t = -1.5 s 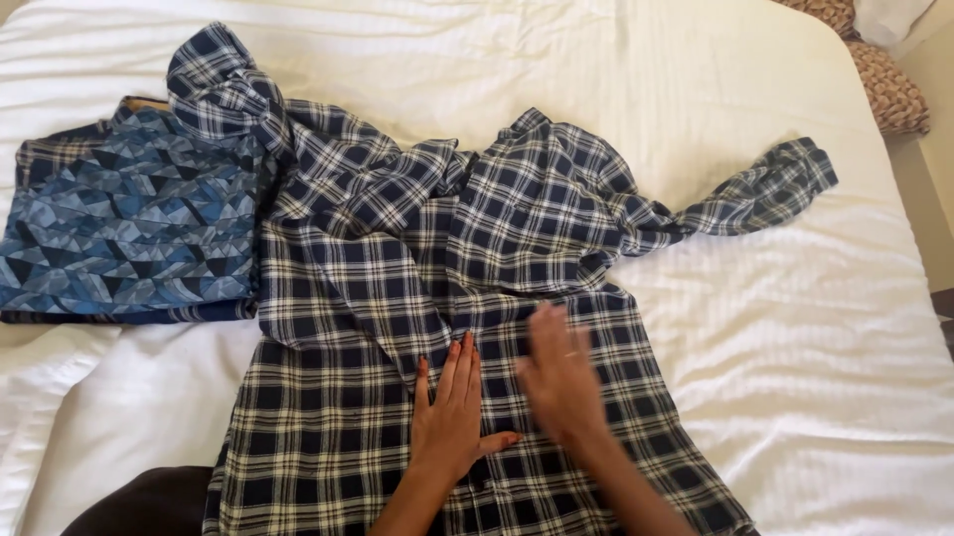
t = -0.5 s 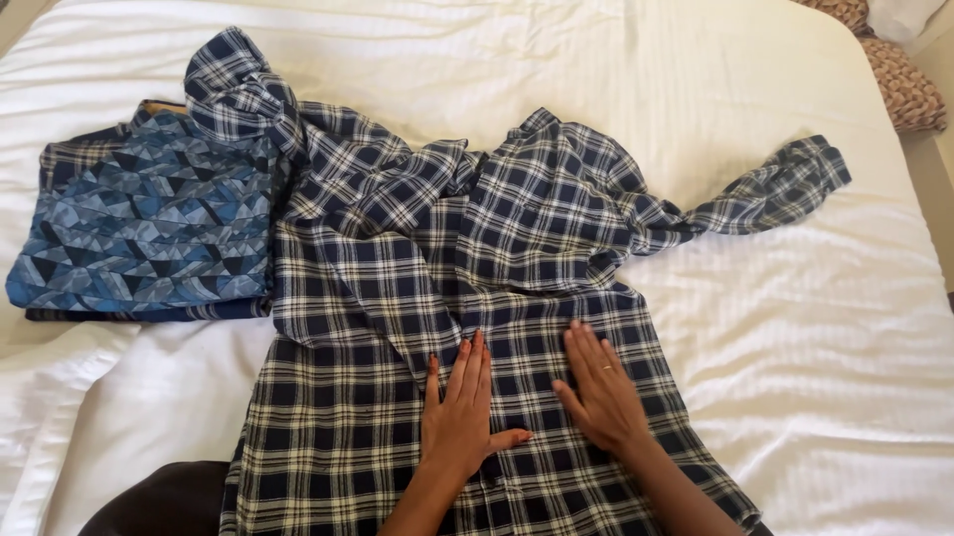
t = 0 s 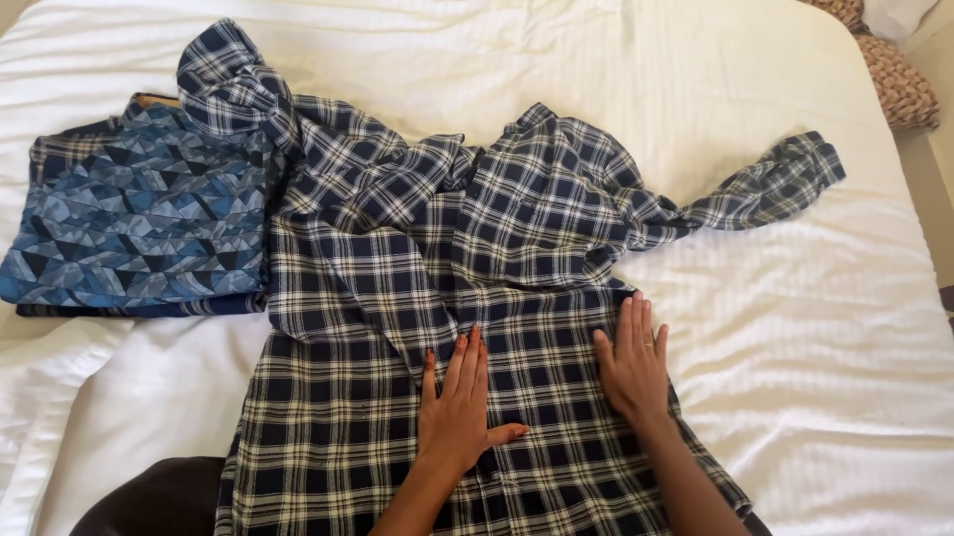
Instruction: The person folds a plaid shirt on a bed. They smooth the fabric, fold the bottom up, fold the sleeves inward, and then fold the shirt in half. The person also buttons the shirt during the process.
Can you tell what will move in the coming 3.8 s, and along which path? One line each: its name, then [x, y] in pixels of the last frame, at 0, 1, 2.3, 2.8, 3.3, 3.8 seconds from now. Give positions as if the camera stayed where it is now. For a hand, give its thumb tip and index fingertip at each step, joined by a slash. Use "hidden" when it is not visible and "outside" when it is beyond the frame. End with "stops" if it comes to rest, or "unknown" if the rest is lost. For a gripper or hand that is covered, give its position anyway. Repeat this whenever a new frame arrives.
left hand: [528, 435]/[479, 346] [525, 436]/[476, 345] [452, 284]/[457, 269] [442, 364]/[429, 345] [453, 345]/[447, 331] [463, 312]/[481, 291]
right hand: [596, 335]/[625, 298] [588, 337]/[605, 296] [490, 380]/[491, 339] [477, 367]/[491, 343] [482, 373]/[497, 347] [474, 382]/[486, 362]

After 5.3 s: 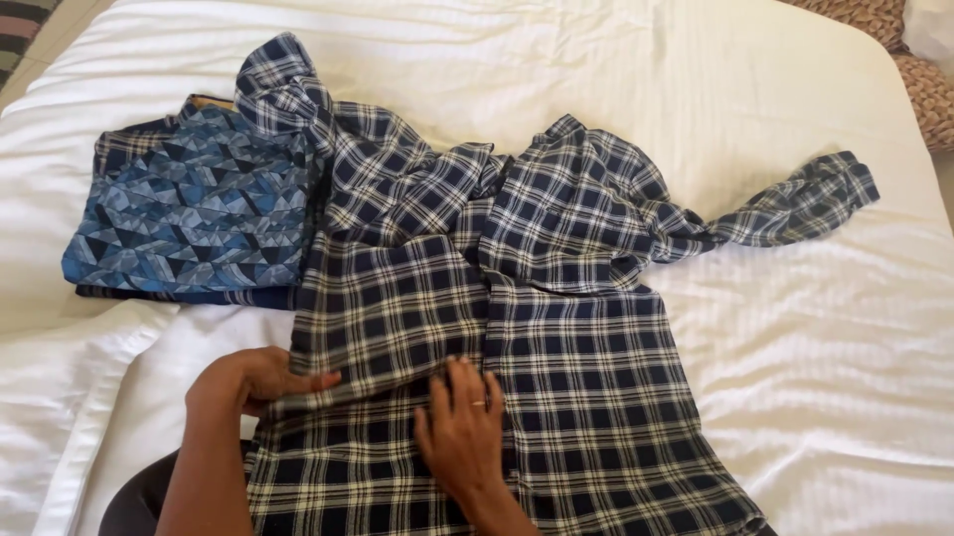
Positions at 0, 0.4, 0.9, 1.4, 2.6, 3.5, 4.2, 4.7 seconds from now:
left hand: [335, 366]/[278, 370] [321, 284]/[322, 306] [327, 268]/[316, 273] [321, 254]/[317, 236] [421, 383]/[400, 353] [384, 328]/[339, 300] outside/[333, 497] outside
right hand: [421, 406]/[440, 382] [322, 490]/[310, 451] [344, 488]/[327, 455] [476, 392]/[484, 348] stops

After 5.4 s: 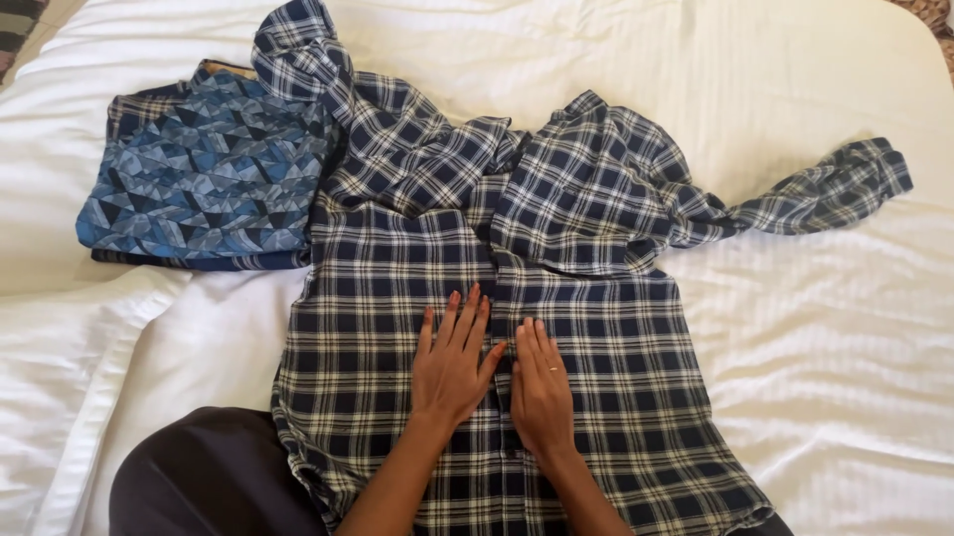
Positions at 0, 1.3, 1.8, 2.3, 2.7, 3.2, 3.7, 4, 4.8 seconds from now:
left hand: [502, 345]/[482, 300] [490, 356]/[484, 347] [494, 357]/[493, 355] [495, 365]/[488, 356] [497, 361]/[493, 364] [497, 351]/[491, 365] [504, 352]/[492, 364] [501, 353]/[492, 365] [493, 352]/[477, 338]
right hand: [514, 364]/[519, 330] [504, 354]/[514, 356] [512, 363]/[523, 362] [510, 367]/[517, 365] [513, 365]/[516, 364] stops

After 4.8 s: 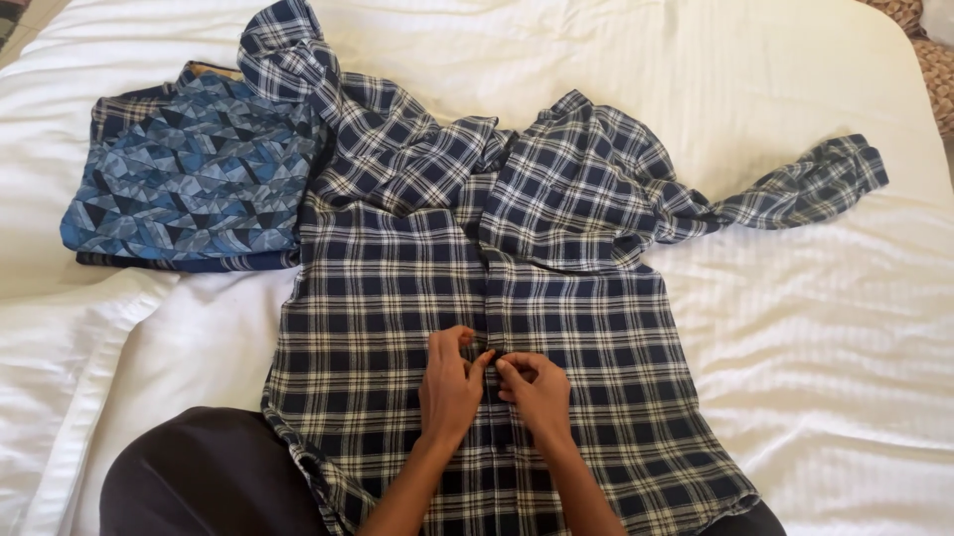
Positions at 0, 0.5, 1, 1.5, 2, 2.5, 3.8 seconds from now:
left hand: [486, 352]/[470, 338] [506, 362]/[520, 330] [496, 348]/[498, 306] [509, 423]/[480, 326] [510, 476]/[475, 340] stops
right hand: [504, 362]/[504, 361] [502, 375]/[526, 377] [490, 422]/[532, 419] [505, 407]/[534, 417] [493, 434]/[543, 422] [493, 374]/[542, 379] [491, 418]/[543, 405]

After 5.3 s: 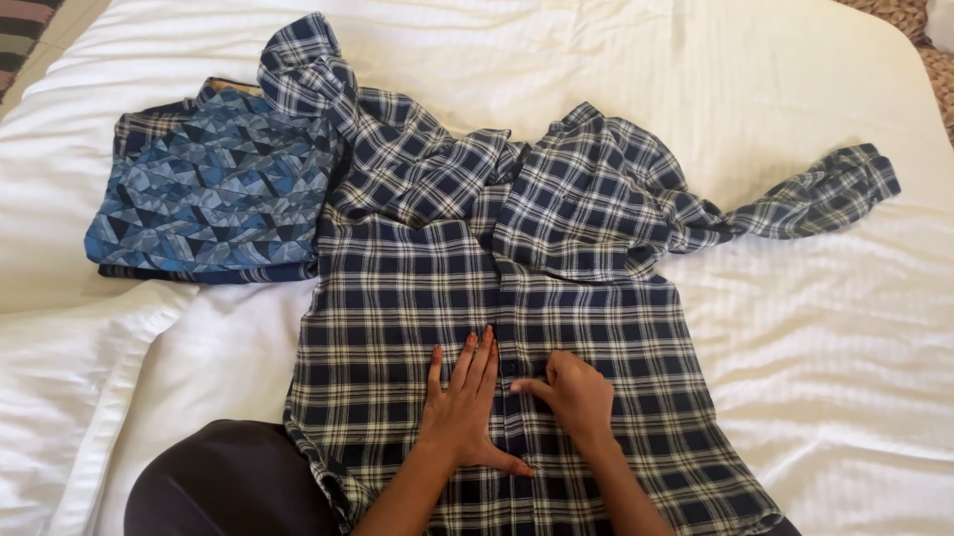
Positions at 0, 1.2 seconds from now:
left hand: [526, 481]/[488, 346] [539, 422]/[490, 335]
right hand: [512, 394]/[560, 392] [573, 318]/[541, 320]

